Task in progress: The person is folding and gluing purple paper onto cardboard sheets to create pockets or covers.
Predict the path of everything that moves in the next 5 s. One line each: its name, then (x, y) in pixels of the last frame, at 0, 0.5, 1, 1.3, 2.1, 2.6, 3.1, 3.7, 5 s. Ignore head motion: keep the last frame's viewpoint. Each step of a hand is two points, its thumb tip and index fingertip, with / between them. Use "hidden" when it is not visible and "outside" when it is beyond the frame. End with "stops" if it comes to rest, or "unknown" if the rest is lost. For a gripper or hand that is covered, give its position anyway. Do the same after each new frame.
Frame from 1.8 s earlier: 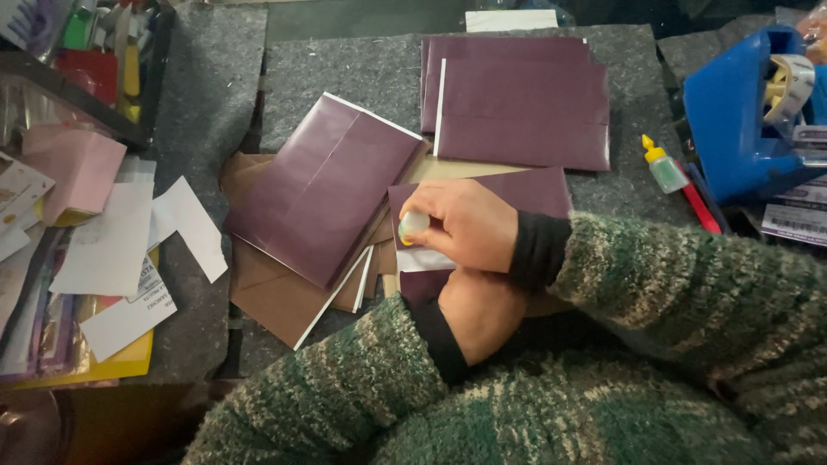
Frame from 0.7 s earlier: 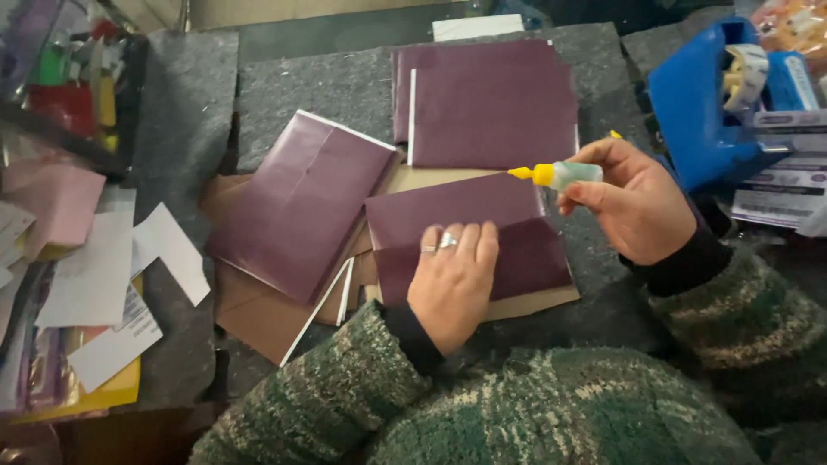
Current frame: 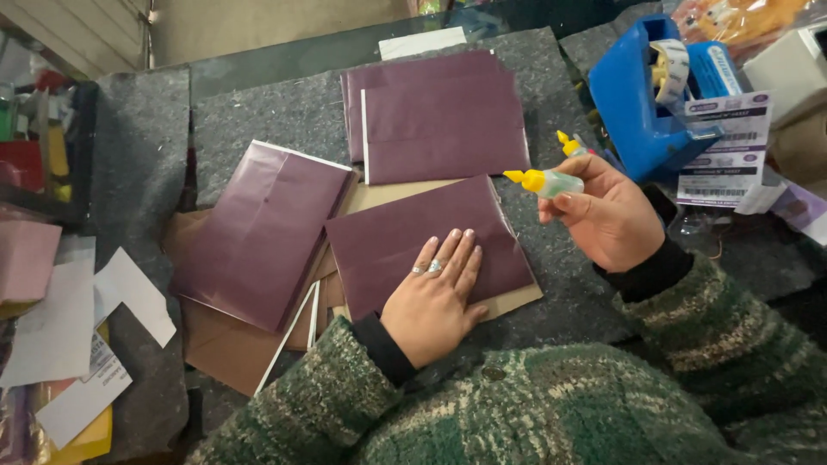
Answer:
small glue bottle with yellow nozzle: (548, 183) (494, 204) (511, 203) (534, 193) (585, 192) (577, 197) (589, 193) (593, 194) (623, 186)
folded purple paper sleeve: (429, 248) (426, 248) (441, 254) (450, 260) (472, 268) (476, 269) (466, 263) (480, 283) (460, 123)
folded purple paper sleeve with white edge: (262, 234) (262, 234) (262, 234) (262, 234) (262, 234) (262, 234) (262, 234) (262, 234) (294, 230)
left hand: (484, 308)/(474, 246) (484, 314)/(471, 245) (439, 331)/(387, 246) (433, 322)/(364, 250) (468, 283)/(411, 204) (475, 287)/(414, 203) (544, 310)/(531, 228) (458, 261)/(434, 200) (316, 182)/(276, 180)
right hand: (567, 195)/(559, 177) (511, 211)/(494, 205) (523, 212)/(508, 201) (547, 204)/(535, 191) (583, 209)/(600, 188) (578, 214)/(590, 191) (589, 207)/(600, 189) (597, 210)/(605, 191) (629, 199)/(637, 181)

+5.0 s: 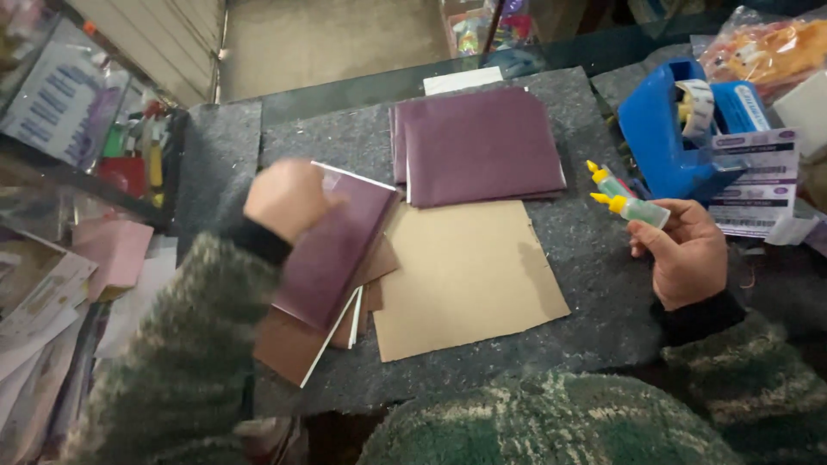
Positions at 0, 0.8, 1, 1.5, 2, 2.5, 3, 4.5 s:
small glue bottle with yellow nozzle: (636, 211) (628, 206) (623, 205) (624, 203) (629, 199) (615, 203) (608, 202) (568, 205)
folded purple paper sleeve with white edge: (326, 243) (315, 238) (307, 229) (283, 193) (468, 269) (476, 283) (470, 279) (469, 273)
left hand: (346, 200)/(312, 197) (279, 239)/(256, 227) (261, 227)/(246, 225) (232, 184)/(233, 185) (423, 231)/(415, 212) (440, 322)/(413, 292) (481, 313)/(443, 287) (428, 305)/(418, 288)
right hand: (641, 223)/(650, 207) (634, 216)/(642, 202) (630, 216)/(638, 201) (629, 215)/(637, 200) (635, 212)/(644, 198) (620, 217)/(630, 203) (614, 214)/(623, 200) (579, 214)/(579, 199)

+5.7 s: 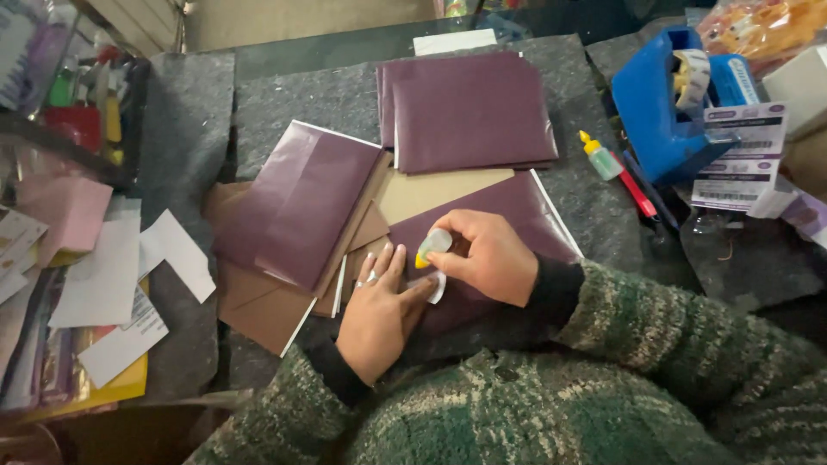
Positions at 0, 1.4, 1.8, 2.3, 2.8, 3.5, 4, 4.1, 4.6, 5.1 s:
small glue bottle with yellow nozzle: (433, 247) (424, 253) (419, 255) (420, 254) (421, 256) (425, 259) (440, 251) (431, 254) (456, 244) (467, 242)
right hand: (432, 257)/(434, 243) (420, 265)/(423, 248) (419, 258)/(422, 246) (418, 263)/(421, 247) (416, 266)/(422, 249) (418, 273)/(424, 257) (432, 261)/(441, 249) (423, 264)/(430, 255) (449, 249)/(457, 244) (459, 248)/(465, 242)

